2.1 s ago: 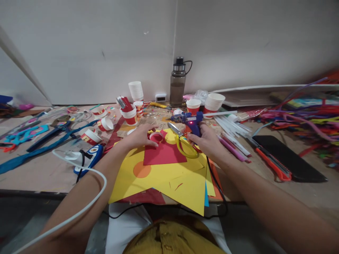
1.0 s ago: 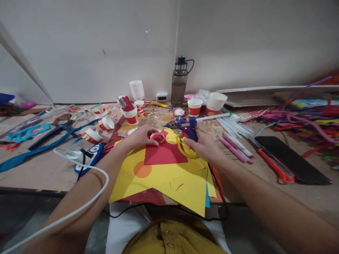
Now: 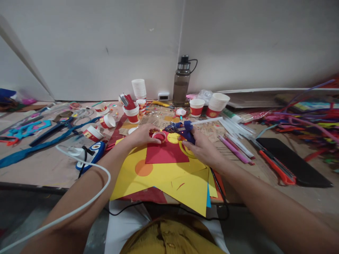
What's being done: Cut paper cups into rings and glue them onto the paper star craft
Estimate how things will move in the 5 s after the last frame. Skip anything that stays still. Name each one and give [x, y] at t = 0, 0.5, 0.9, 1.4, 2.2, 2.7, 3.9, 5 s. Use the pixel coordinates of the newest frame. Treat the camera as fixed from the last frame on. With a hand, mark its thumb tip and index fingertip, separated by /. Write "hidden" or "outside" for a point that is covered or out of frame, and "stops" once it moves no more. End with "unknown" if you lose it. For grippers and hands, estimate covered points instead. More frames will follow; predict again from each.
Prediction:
blue hot glue gun: [182, 129] [180, 129] [171, 129] [168, 130] stops
right hand: [183, 141]/[182, 128] [181, 139]/[180, 131] [175, 139]/[174, 134] [174, 139]/[171, 134] [172, 139]/[171, 134] [172, 139]/[171, 134] [174, 141]/[171, 141] [168, 137]/[169, 135]

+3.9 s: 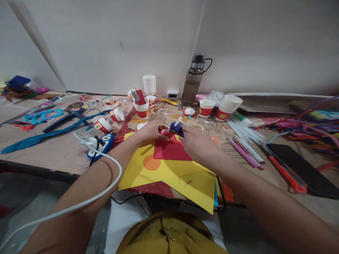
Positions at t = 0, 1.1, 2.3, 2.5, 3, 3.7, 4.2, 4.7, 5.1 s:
right hand: [184, 139]/[180, 139] [178, 134]/[179, 133] [179, 134]/[179, 132] [177, 134]/[178, 133] [180, 134]/[181, 132] [177, 135]/[178, 133] [179, 134]/[179, 133] [179, 135]/[180, 133] [182, 135]/[182, 132]

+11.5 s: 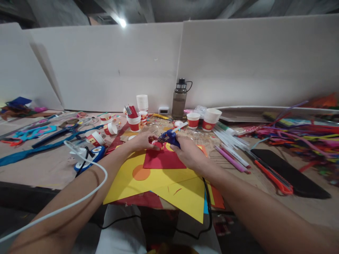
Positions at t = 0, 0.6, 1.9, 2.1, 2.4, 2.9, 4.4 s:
left hand: [159, 149]/[158, 141] [159, 149]/[158, 141] [159, 149]/[158, 143] [159, 149]/[158, 143] [159, 149]/[159, 140] [159, 149]/[159, 140] [149, 138]/[153, 139]

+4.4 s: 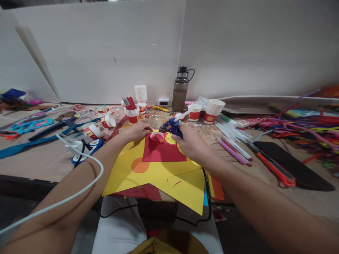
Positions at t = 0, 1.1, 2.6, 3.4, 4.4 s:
blue hot glue gun: [172, 126] [176, 122] [188, 110] [184, 112] [181, 117]
red paper cup ring: [157, 138] [156, 138] hidden [149, 139] [150, 139]
red paper sheet: [164, 150] [164, 151] hidden [160, 138] [160, 139]
right hand: [173, 135]/[174, 133] [174, 131]/[175, 131] [185, 120]/[184, 119] [183, 122]/[182, 122] [179, 126]/[180, 127]

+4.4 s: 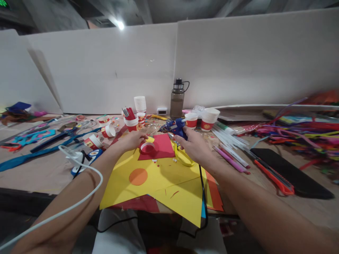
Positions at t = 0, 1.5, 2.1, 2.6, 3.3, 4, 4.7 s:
blue hot glue gun: [176, 126] [175, 128] [175, 129] [174, 129] [175, 129] [180, 123] [187, 116]
yellow-handled scissors: [181, 151] [181, 151] [181, 151] [181, 151] [181, 151] [181, 148] [183, 144]
left hand: [144, 138]/[147, 140] [144, 140]/[146, 142] [143, 140]/[145, 142] [142, 141]/[144, 142] [144, 143]/[142, 146] [180, 163]/[181, 163] [192, 156]/[197, 158]
right hand: [175, 135]/[177, 136] [174, 137]/[177, 138] [174, 137]/[175, 137] [174, 137]/[176, 137] [174, 137]/[176, 137] [178, 132]/[177, 130] [185, 126]/[185, 125]

